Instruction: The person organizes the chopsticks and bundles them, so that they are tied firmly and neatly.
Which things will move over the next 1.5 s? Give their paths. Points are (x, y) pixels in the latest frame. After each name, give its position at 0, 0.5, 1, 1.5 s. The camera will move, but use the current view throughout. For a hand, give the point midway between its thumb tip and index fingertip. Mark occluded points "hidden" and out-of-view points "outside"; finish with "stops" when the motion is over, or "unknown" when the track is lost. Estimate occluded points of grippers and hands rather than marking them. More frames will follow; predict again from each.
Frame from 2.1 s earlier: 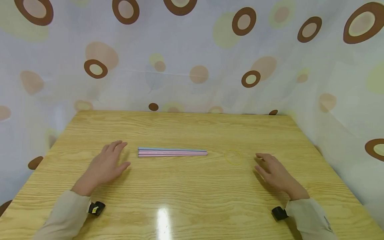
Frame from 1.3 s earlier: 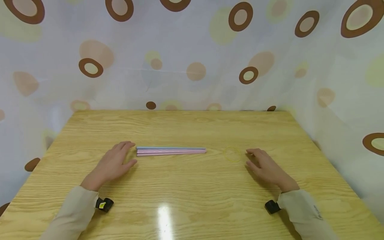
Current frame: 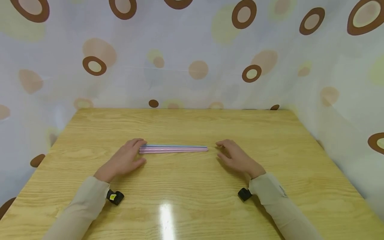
right hand: (220, 148) (215, 146) (207, 146) (204, 147)

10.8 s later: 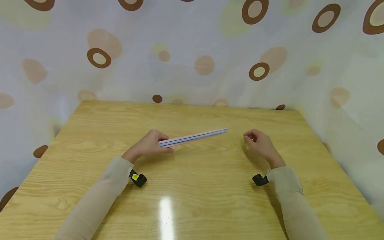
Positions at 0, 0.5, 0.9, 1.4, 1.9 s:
yellow rubber band: (243, 149) (241, 152) (242, 151) (246, 140) (241, 137)
right hand: (246, 136) (243, 146) (244, 146) (245, 138) (242, 130)

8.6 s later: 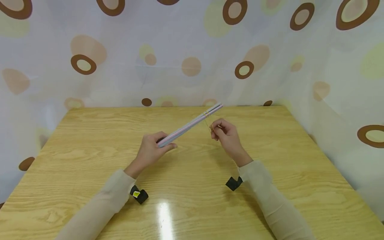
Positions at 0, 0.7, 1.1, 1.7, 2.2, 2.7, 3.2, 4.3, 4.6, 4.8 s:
bundle of pastel chopsticks: (190, 125) (187, 124) (188, 125) (192, 129) (190, 133) (185, 135) (183, 137) (186, 140) stops
yellow rubber band: (209, 121) (201, 116) (210, 120) (213, 122) (219, 125) (215, 132) (212, 135) (206, 137) (204, 139) (203, 139)
left hand: (180, 143) (182, 144) (183, 146) (183, 148) (175, 146) (168, 142) (166, 143) (171, 147) stops
right hand: (215, 127) (205, 126) (213, 121) (214, 119) (225, 117) (217, 126) (213, 133) (212, 135) (207, 137) (205, 139)

